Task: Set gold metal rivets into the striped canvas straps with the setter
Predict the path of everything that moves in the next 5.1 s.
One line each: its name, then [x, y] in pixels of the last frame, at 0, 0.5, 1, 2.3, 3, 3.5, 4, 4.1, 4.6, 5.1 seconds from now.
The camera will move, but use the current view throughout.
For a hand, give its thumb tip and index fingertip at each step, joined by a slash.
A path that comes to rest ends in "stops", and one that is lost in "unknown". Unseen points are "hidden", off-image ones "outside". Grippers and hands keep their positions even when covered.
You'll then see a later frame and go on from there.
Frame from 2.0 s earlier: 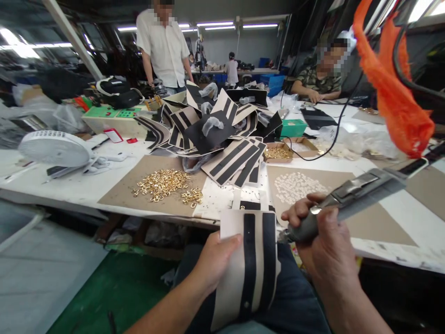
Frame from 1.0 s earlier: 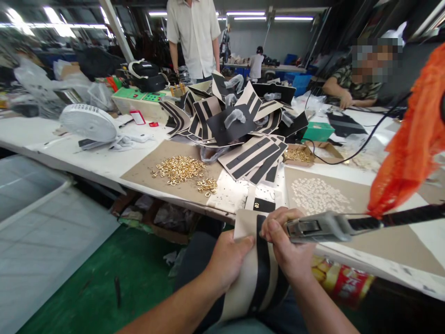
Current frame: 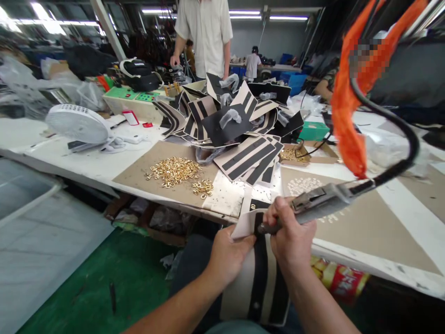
beige and black striped canvas panel: [256, 274] [254, 267] [280, 283] [273, 285] [245, 268] [252, 256] [260, 244] [256, 248] [256, 240] [255, 239]
grey electric driver with orange strap: [309, 206] [394, 234] [387, 216] [326, 203] [386, 259] hidden hidden hidden [381, 251] [381, 251]
left hand: [259, 238]/[258, 235] [252, 237]/[251, 231] [264, 280]/[276, 271] [262, 274]/[269, 267] [239, 232]/[240, 221] unknown
right hand: [272, 201]/[277, 216] outside/[417, 221] [363, 207]/[350, 222] [304, 205]/[300, 216] [360, 245]/[362, 265] unknown

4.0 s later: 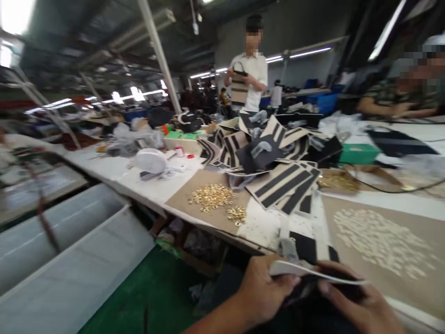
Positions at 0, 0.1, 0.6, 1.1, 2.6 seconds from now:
beige and black striped canvas panel: [313, 283] [308, 288] [306, 279] [304, 278] [305, 271]
left hand: [308, 280]/[313, 278] [306, 277]/[309, 277] [302, 253]/[300, 249] [294, 233]/[293, 233] [298, 240]/[303, 224]

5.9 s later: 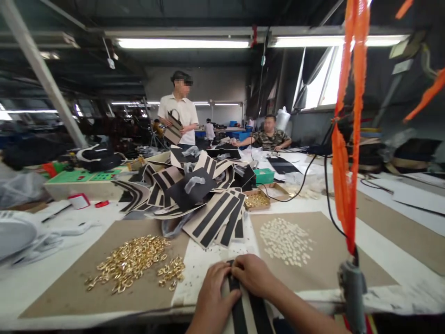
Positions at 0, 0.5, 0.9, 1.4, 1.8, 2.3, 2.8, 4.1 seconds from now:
beige and black striped canvas panel: [245, 306] [246, 305] [244, 301] outside outside [246, 333] [245, 332] [242, 296]
grey electric driver with orange strap: [353, 295] [353, 295] [309, 266] [253, 229] [241, 232] [243, 229] [240, 233] [243, 235]
left hand: [234, 293]/[234, 270] [234, 290]/[234, 271] [234, 290]/[235, 274] [240, 297]/[238, 276] [243, 298]/[238, 274] [244, 297]/[239, 274] [244, 297]/[238, 275] [236, 293]/[236, 271]
right hand: [234, 269]/[232, 273] [358, 305]/[377, 293] unknown

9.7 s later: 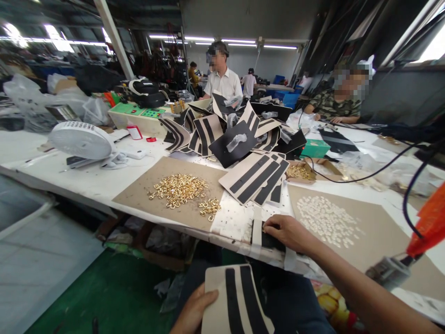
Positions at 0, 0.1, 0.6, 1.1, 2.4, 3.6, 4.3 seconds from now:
beige and black striped canvas panel: [235, 304] [235, 305] [235, 303] outside [270, 281] [270, 256] [270, 267]
left hand: [219, 290]/[223, 282] [219, 290]/[223, 281] [218, 289]/[222, 280] [224, 280]/[228, 265] [263, 229]/[259, 225] [261, 224]/[258, 224] [268, 229]/[271, 224]
right hand: [267, 227]/[265, 233] [267, 227]/[265, 232] [267, 232]/[263, 231] [274, 237]/[271, 232] [275, 225]/[273, 229] [274, 222]/[272, 226] [273, 224]/[270, 222]

